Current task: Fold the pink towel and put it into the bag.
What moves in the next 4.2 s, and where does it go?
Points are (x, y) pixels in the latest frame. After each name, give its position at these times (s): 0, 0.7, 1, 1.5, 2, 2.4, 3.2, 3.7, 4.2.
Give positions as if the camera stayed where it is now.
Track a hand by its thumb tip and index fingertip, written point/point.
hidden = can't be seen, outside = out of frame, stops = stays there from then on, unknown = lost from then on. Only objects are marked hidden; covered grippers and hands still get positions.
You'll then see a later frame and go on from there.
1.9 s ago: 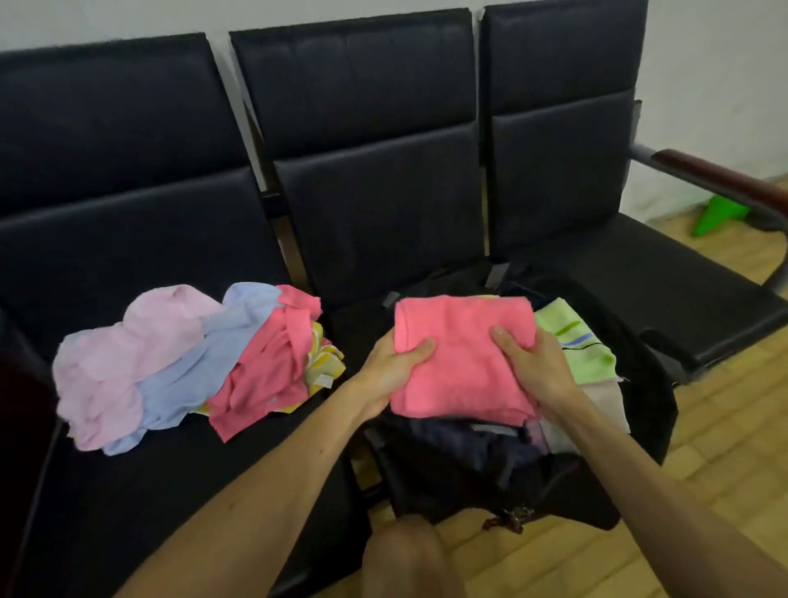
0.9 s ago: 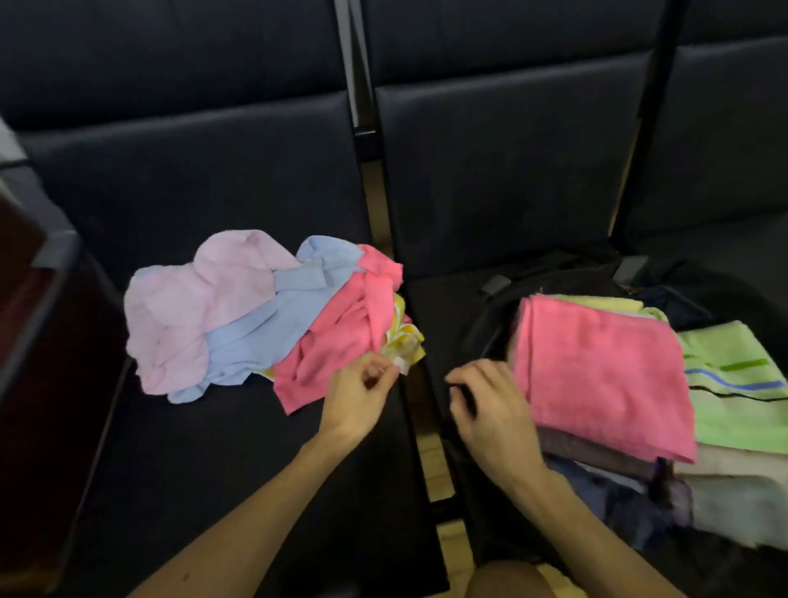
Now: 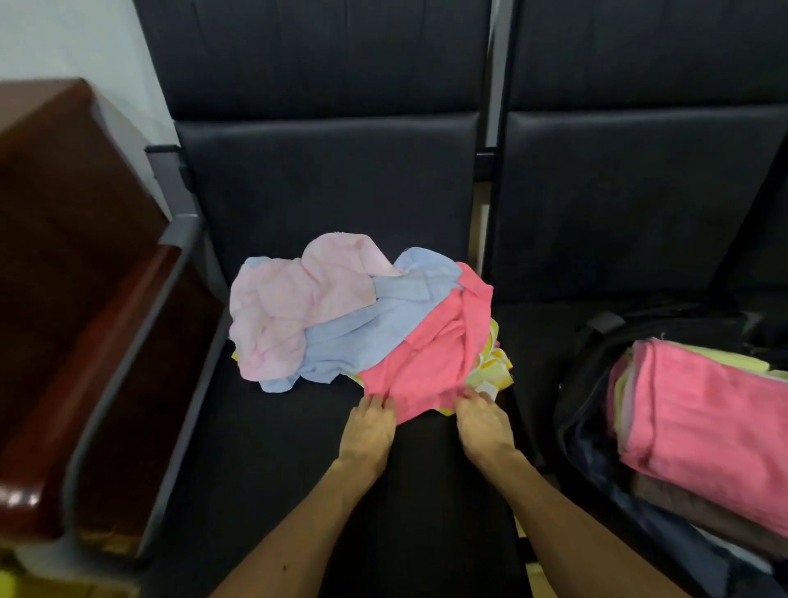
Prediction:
pink towel: (433, 351) (445, 366) (508, 454) hidden hidden hidden outside outside outside
left hand: (373, 433)/(389, 394) (369, 102)/(406, 135) unknown
right hand: (466, 413)/(454, 392) (437, 289)/(440, 306) unknown

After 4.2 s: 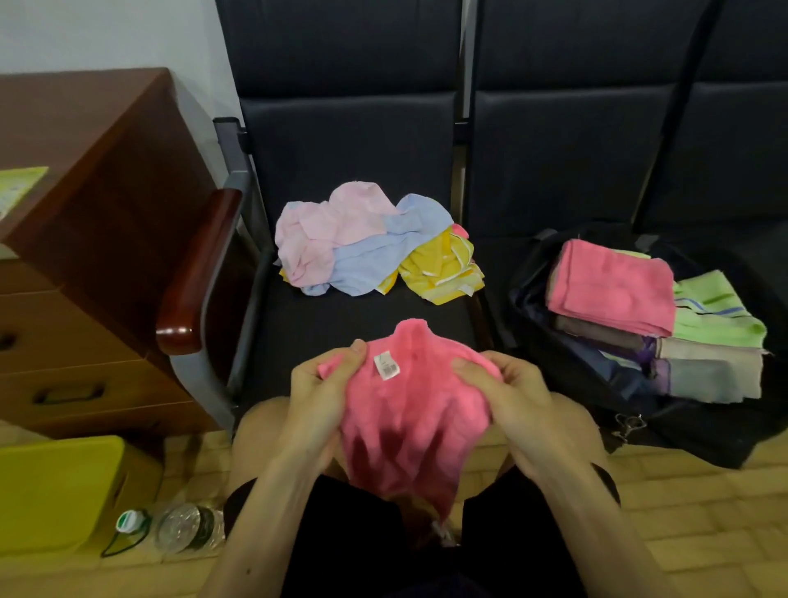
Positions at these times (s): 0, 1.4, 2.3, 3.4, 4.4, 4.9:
pink towel: (412, 407) (418, 385) (434, 376) (401, 382) (431, 384) (432, 353)
left hand: (362, 342)/(376, 365) (411, 312)/(427, 329) (375, 342)/(420, 333) (339, 289)/(351, 294) (360, 298)/(383, 309) (376, 274)/(357, 236)
right hand: (454, 362)/(454, 380) (475, 371)/(480, 356) (467, 294)/(439, 307) (451, 377)/(442, 430) (477, 324)/(466, 329) (489, 259)/(477, 276)

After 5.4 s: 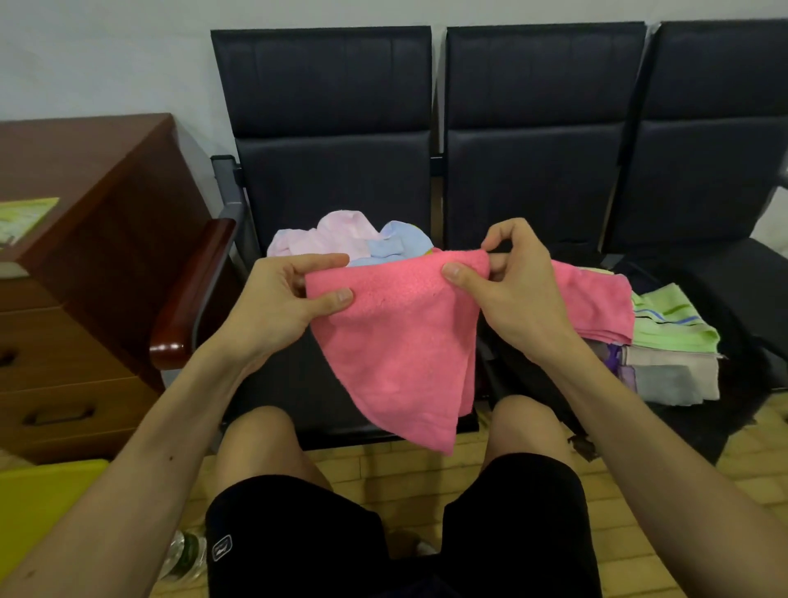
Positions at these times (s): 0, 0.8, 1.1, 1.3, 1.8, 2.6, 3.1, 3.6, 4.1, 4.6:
pink towel: (400, 345) (397, 366) (400, 368) (407, 355) (402, 390) (396, 418) (408, 380) (409, 346) (413, 356) (416, 365)
left hand: (353, 293)/(350, 255) (350, 306)/(343, 300) (368, 314)/(362, 311) (369, 265)/(372, 277) (335, 296)/(376, 316) (381, 370)/(384, 370) (359, 337)/(345, 337) (368, 326)/(357, 277) (365, 311)/(356, 311) (373, 312)/(358, 323)
right hand: (446, 266)/(480, 247) (458, 290)/(457, 293) (467, 304)/(461, 323) (454, 354)/(439, 329) (435, 380)/(402, 357) (425, 392)/(423, 392) (440, 356)/(452, 306) (446, 315)/(448, 287) (451, 305)/(462, 295) (466, 317)/(486, 331)

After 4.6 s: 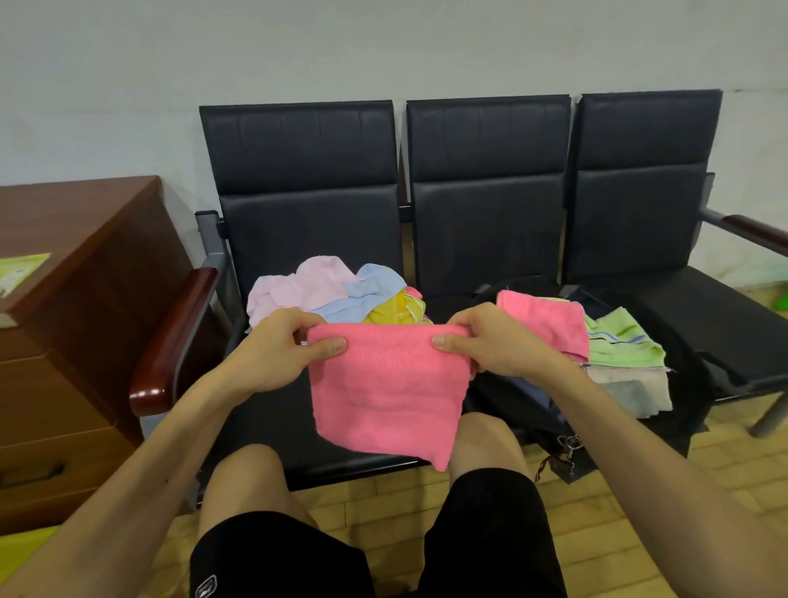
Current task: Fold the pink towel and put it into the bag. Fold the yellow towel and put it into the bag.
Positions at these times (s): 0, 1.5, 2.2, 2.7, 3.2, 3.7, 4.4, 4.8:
pink towel: (389, 388) (541, 324) stops
yellow towel: (396, 309) (396, 309) (396, 309) (397, 315) (395, 322) (362, 359) (346, 359) (370, 308)
left hand: (346, 338)/(333, 350) (518, 311)/(512, 302) (409, 331)/(406, 331) (398, 336)/(400, 332) (394, 344)/(391, 352) (354, 327)/(351, 332) (334, 248)/(317, 239) (308, 338)/(299, 348)
right hand: (429, 339)/(448, 351) (560, 312)/(567, 308) (453, 315)/(453, 308) (403, 348)/(404, 332) (401, 347)/(399, 351) (360, 342)/(365, 340) (345, 231)/(342, 240) (380, 172)/(371, 189)

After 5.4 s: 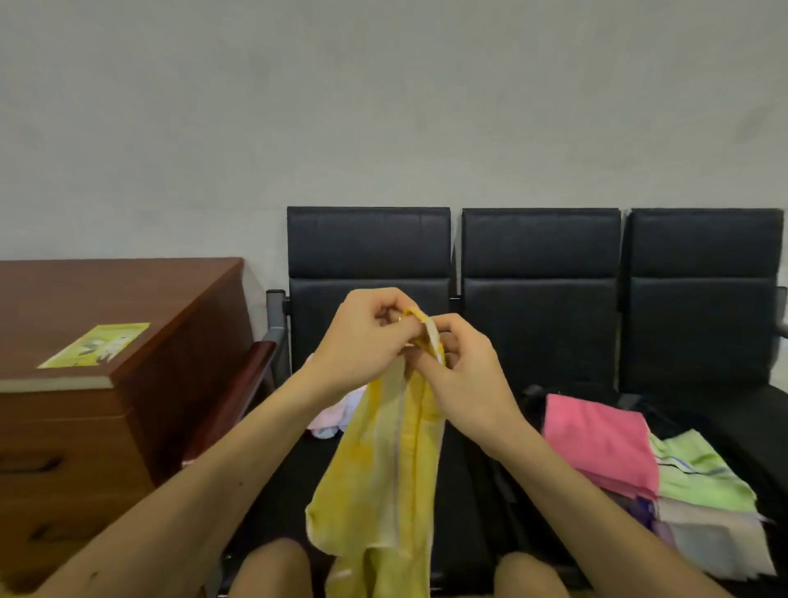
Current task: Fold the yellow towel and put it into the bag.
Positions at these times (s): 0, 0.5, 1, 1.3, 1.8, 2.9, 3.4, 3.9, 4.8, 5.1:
yellow towel: (384, 462) (409, 473) (437, 468) (427, 450) (406, 473) (423, 520) (424, 528) (425, 506) (405, 507) (408, 492)
left hand: (417, 324)/(422, 331) (412, 375)/(417, 379) (428, 450)/(429, 434) (381, 457)/(375, 459) (303, 392)/(309, 410) (322, 454)/(332, 464) (353, 454)/(364, 471) (423, 459)/(429, 483) (399, 425)/(404, 448) (403, 407)/(412, 428)
right hand: (405, 350)/(408, 331) (412, 360)/(415, 382) (412, 352)/(421, 367) (473, 316)/(476, 331) (502, 396)/(492, 410) (529, 447)/(517, 464) (496, 455)/(485, 476) (437, 456)/(427, 488) (459, 448)/(455, 458) (444, 453)/(458, 424)

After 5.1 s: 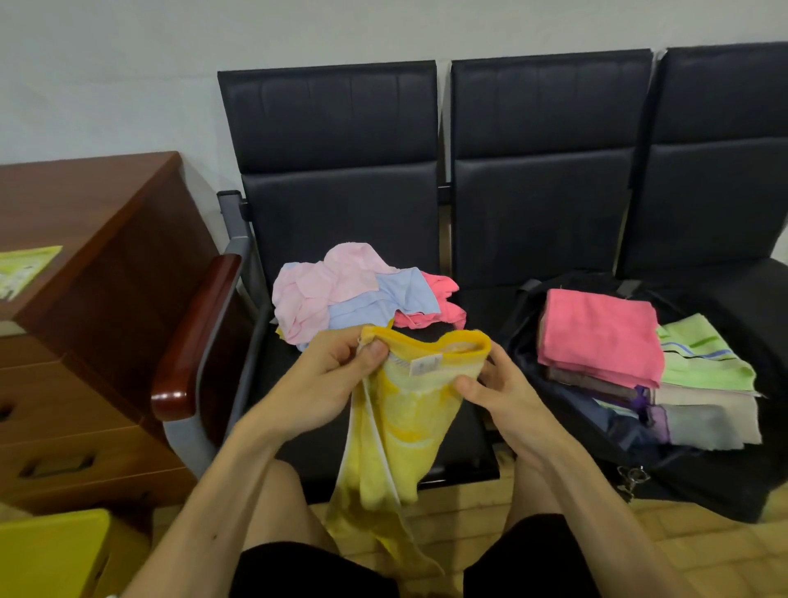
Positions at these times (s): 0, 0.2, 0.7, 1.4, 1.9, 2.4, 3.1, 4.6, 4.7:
yellow towel: (404, 425) (410, 429) (445, 426) (450, 471) (422, 466) (417, 454) (398, 434) (413, 420) (411, 424)
left hand: (391, 336)/(404, 356) (367, 359)/(384, 383) (368, 381)/(401, 364) (406, 417)/(436, 426) (334, 361)/(393, 378) (360, 364)/(377, 368) (368, 354)/(349, 324) (371, 359)/(364, 348) (375, 364)/(368, 354)
right hand: (444, 382)/(458, 338) (443, 374)/(429, 376) (460, 334)/(437, 349) (531, 357)/(472, 383) (449, 427)/(430, 423) (467, 399)/(447, 392) (456, 334)/(459, 331) (472, 356)/(481, 352) (474, 364)/(481, 365)

